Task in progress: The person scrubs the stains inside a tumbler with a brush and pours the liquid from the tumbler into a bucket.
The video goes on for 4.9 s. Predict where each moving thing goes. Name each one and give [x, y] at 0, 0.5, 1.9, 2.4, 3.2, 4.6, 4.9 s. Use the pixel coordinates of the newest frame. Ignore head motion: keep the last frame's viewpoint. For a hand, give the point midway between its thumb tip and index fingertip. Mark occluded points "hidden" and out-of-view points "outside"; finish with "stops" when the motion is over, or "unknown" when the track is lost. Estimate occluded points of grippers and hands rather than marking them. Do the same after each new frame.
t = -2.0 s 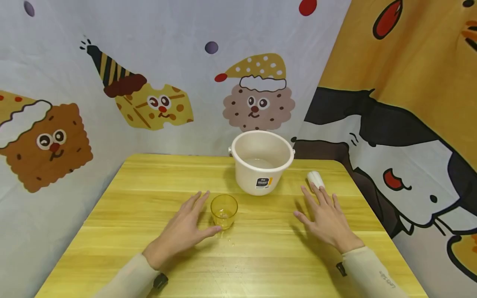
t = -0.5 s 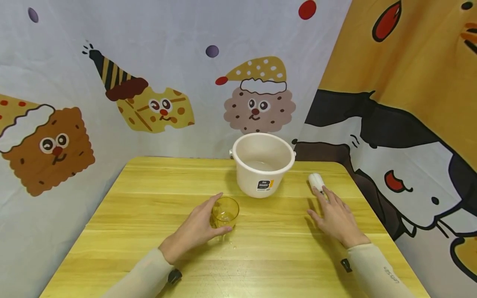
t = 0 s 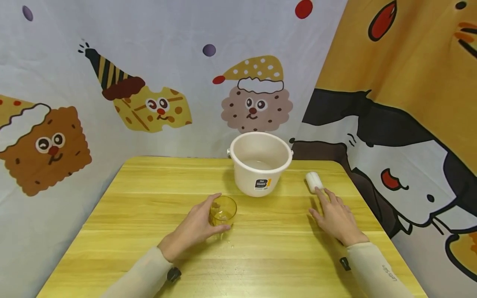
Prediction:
right hand: [314, 200] [318, 201] [325, 202] [325, 203] [325, 208] stops

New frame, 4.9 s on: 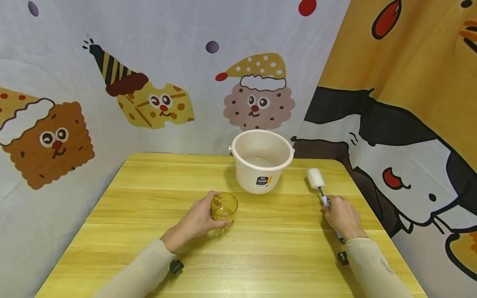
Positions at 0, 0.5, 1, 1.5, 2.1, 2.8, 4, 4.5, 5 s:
white sponge brush with blue handle: [326, 200] [323, 199] [324, 200] [324, 201] [324, 201] [323, 200] [317, 203] [313, 203] [309, 203]
right hand: [325, 206] [325, 203] [326, 202] [327, 204] [327, 204] [325, 202] [316, 203] [311, 203] [307, 203]

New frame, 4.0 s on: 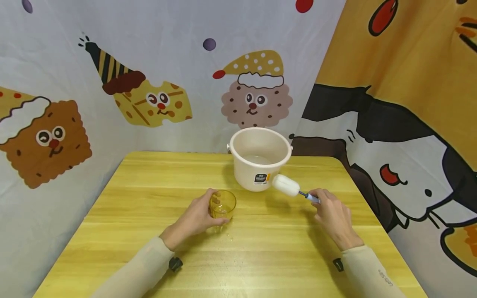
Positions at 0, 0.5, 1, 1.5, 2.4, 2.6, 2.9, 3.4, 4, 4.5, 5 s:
white sponge brush with blue handle: [315, 199] [310, 200] [307, 200] [300, 198] [287, 197] [285, 197] [282, 196] [275, 195] [271, 194] [269, 192] [267, 191]
right hand: [314, 200] [309, 200] [305, 200] [299, 199] [286, 198] [284, 198] [282, 198] [276, 196] [271, 194] [269, 193] [269, 191]

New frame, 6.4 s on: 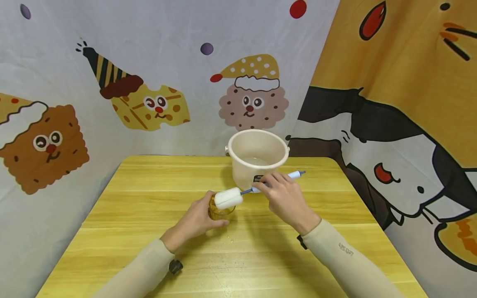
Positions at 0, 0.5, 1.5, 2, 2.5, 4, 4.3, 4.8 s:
white sponge brush with blue handle: [260, 188] [255, 186] [246, 185] [240, 182] [236, 184] [231, 188] [234, 186] [236, 185]
right hand: [262, 185] [256, 186] [246, 183] [240, 188] [237, 190] [231, 197] [235, 194] [235, 192]

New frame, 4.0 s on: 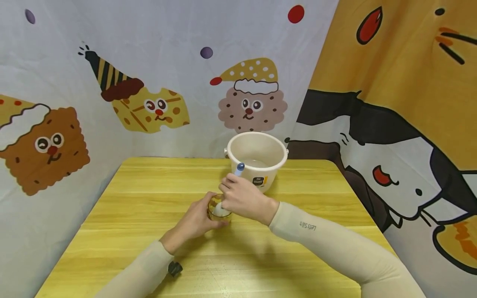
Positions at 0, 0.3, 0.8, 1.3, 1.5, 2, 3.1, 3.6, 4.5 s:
white sponge brush with blue handle: [230, 190] [233, 188] [235, 186] [236, 183] [237, 183] [236, 185] [235, 185] [234, 183] [234, 179]
right hand: [230, 198] [234, 195] [234, 194] [238, 192] [238, 191] [232, 196] [233, 190] [233, 187] [234, 184]

